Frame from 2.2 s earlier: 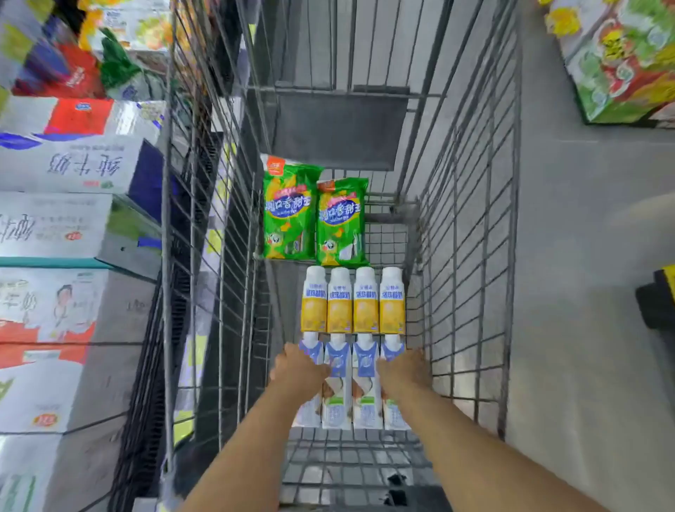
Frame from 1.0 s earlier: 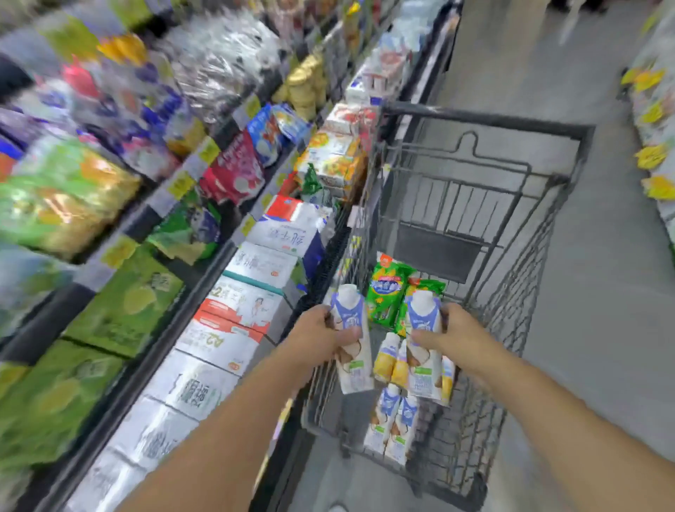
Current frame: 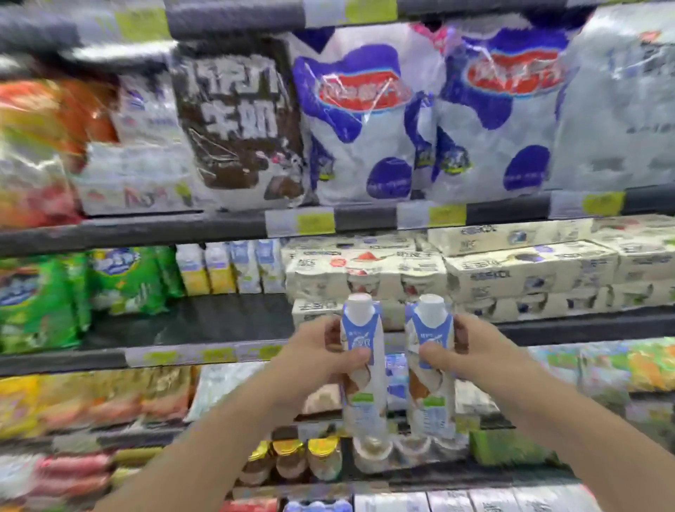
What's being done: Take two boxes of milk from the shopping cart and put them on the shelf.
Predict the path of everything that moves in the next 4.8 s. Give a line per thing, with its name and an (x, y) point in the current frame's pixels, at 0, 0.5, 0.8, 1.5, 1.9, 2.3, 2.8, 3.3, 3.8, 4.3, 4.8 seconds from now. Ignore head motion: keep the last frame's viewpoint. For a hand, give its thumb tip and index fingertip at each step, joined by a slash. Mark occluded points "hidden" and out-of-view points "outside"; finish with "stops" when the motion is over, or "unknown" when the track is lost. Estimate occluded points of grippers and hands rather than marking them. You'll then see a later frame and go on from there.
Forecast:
blue and white milk carton: (363, 366) (181, 298) (203, 285) (224, 278) (228, 276) (229, 270) stops
blue and white milk carton: (430, 366) (223, 302) (236, 280) (251, 276) (257, 275) (259, 267) stops
left hand: (365, 358)/(367, 340) (196, 294)/(197, 287) (217, 279)/(215, 263) (234, 295)/(229, 280) (237, 293)/(233, 277) (230, 312)/(220, 290) (348, 367)/(345, 326) outside outside outside outside
right hand: (416, 347)/(421, 334) (219, 297)/(232, 278) (229, 273)/(237, 264) (250, 294)/(267, 287) (264, 295)/(271, 291) (247, 304)/(258, 299) (391, 376)/(411, 372) outside unknown

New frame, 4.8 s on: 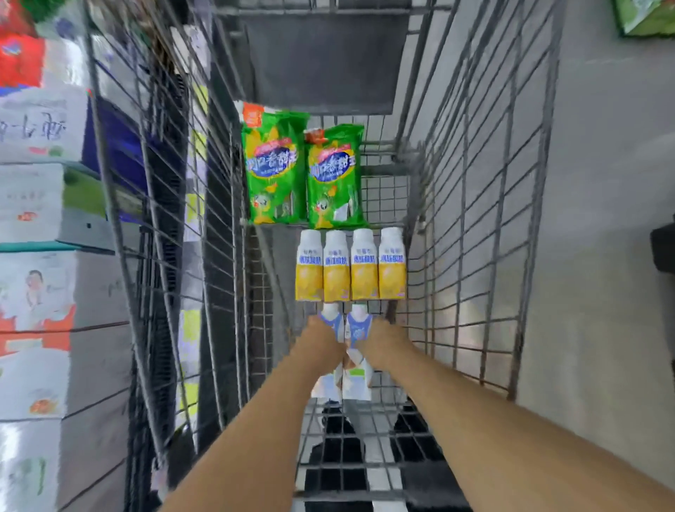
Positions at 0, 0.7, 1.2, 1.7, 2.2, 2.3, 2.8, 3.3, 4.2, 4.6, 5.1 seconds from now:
left hand: (341, 349)/(324, 328) (344, 342)/(323, 338) outside unknown
right hand: (361, 343)/(364, 341) (347, 340)/(368, 316) (74, 179)/outside unknown

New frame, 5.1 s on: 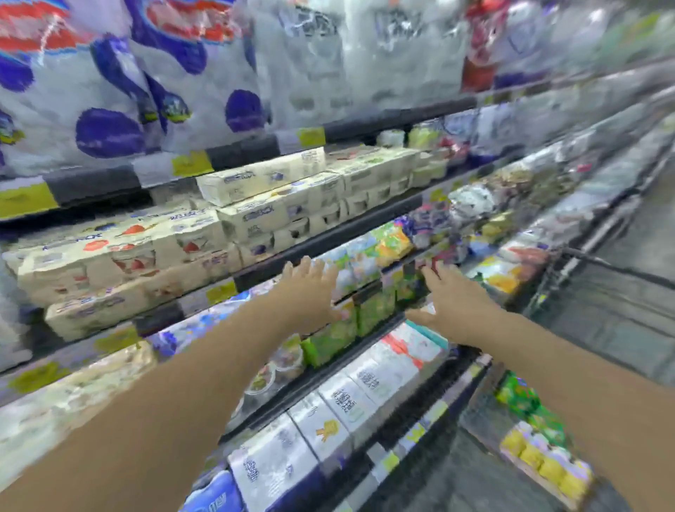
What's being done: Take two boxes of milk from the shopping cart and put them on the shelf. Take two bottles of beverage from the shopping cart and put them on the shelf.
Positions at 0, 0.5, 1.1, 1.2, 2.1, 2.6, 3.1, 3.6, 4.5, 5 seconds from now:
yellow and white drink bottle: (516, 440) (516, 440) (516, 440) (516, 440) (519, 440) (525, 429) (547, 313) (454, 257) outside outside
yellow and white drink bottle: (575, 481) (575, 481) (575, 481) (575, 481) (576, 484) (576, 462) (599, 331) (510, 261) outside outside
left hand: (348, 309)/(333, 261) (550, 331)/(535, 288) (586, 361)/(573, 342) (578, 378)/(562, 364) (532, 445)/(511, 435) (541, 435)/(521, 433) (555, 320)/(541, 313) (467, 259)/(443, 250) outside outside
right hand: (402, 308)/(427, 261) (605, 345)/(639, 311) (622, 377)/(649, 382) (614, 392)/(630, 407) (571, 473)/(584, 490) (564, 453)/(588, 467) (585, 330)/(602, 335) (501, 261)/(506, 246) outside outside

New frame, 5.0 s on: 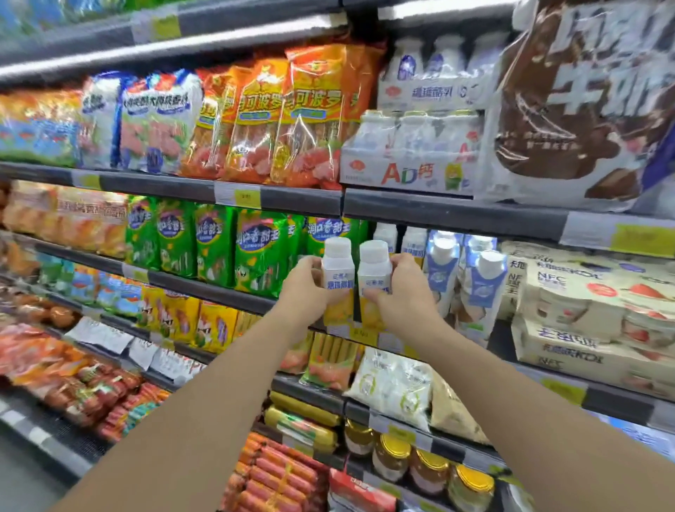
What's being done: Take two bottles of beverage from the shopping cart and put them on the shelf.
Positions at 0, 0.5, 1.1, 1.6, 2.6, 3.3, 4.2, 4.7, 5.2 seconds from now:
yellow and white drink bottle: (337, 282) (351, 269) (360, 265) (373, 262) stops
yellow and white drink bottle: (374, 285) (382, 272) (394, 270) (392, 267) (406, 267) stops
left hand: (349, 293)/(331, 267) (357, 278)/(345, 259) (363, 275)/(355, 255) (384, 282)/(364, 258) (386, 278)/(367, 255) (382, 288)/(366, 266) outside unknown
right hand: (364, 290)/(381, 269) (375, 276)/(386, 258) (379, 291)/(393, 280) (364, 297)/(380, 280) (370, 303)/(412, 282) (366, 304)/(396, 293) outside unknown

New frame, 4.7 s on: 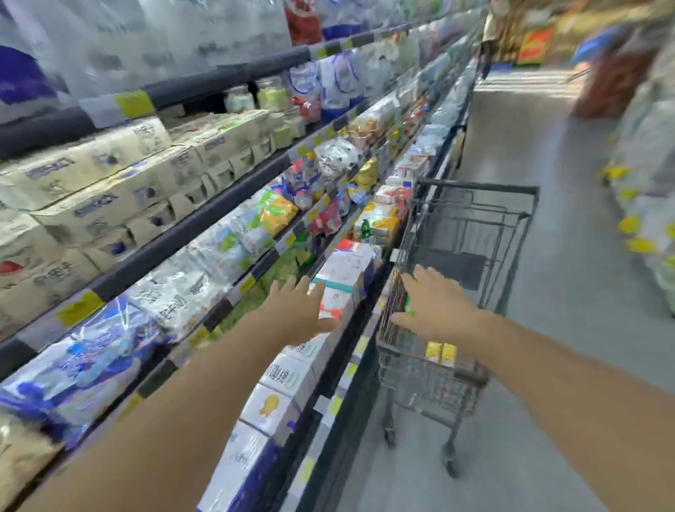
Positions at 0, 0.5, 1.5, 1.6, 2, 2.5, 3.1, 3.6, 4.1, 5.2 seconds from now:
yellow and white drink bottle: (433, 352) (433, 352) (433, 352) (435, 350) (437, 357) (436, 336) (387, 240) (212, 298) outside outside
yellow and white drink bottle: (449, 355) (449, 355) (449, 355) (450, 353) (452, 367) (454, 343) (419, 235) (259, 251) outside outside
left hand: (340, 319)/(322, 276) (421, 279)/(416, 251) (440, 333)/(428, 330) (439, 337)/(428, 335) (441, 342)/(432, 344) (446, 319)/(437, 328) (402, 235)/(394, 236) (231, 296)/(216, 294) outside outside
right hand: (389, 311)/(407, 270) (461, 281)/(481, 261) (461, 327)/(464, 333) (456, 335)/(458, 339) (447, 344)/(458, 352) (444, 323)/(447, 329) (419, 228)/(421, 228) (262, 253)/(260, 246) outside outside

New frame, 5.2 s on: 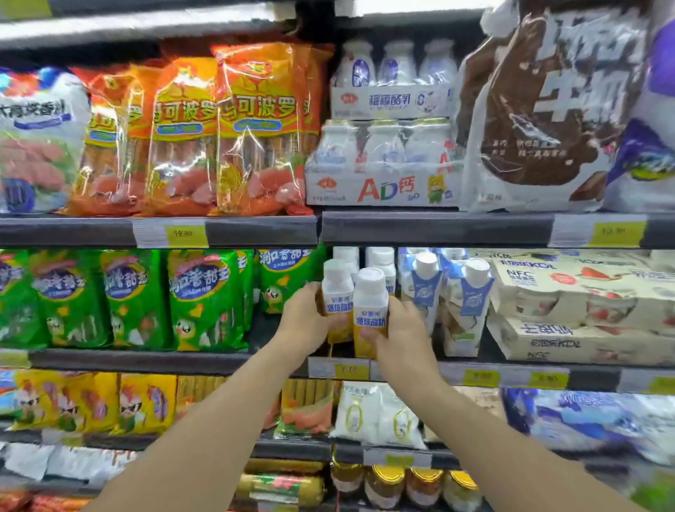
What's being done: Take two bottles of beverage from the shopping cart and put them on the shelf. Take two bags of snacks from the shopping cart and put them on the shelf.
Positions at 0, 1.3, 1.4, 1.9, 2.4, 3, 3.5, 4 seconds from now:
left hand: (349, 316)/(335, 293) (352, 315)/(337, 299) (352, 316)/(337, 300) (351, 315)/(338, 298) (383, 363)/(362, 355) outside unknown
right hand: (364, 325)/(369, 303) (364, 322)/(397, 340) (364, 322)/(397, 338) (361, 319)/(397, 337) (424, 346)/(468, 382) outside unknown

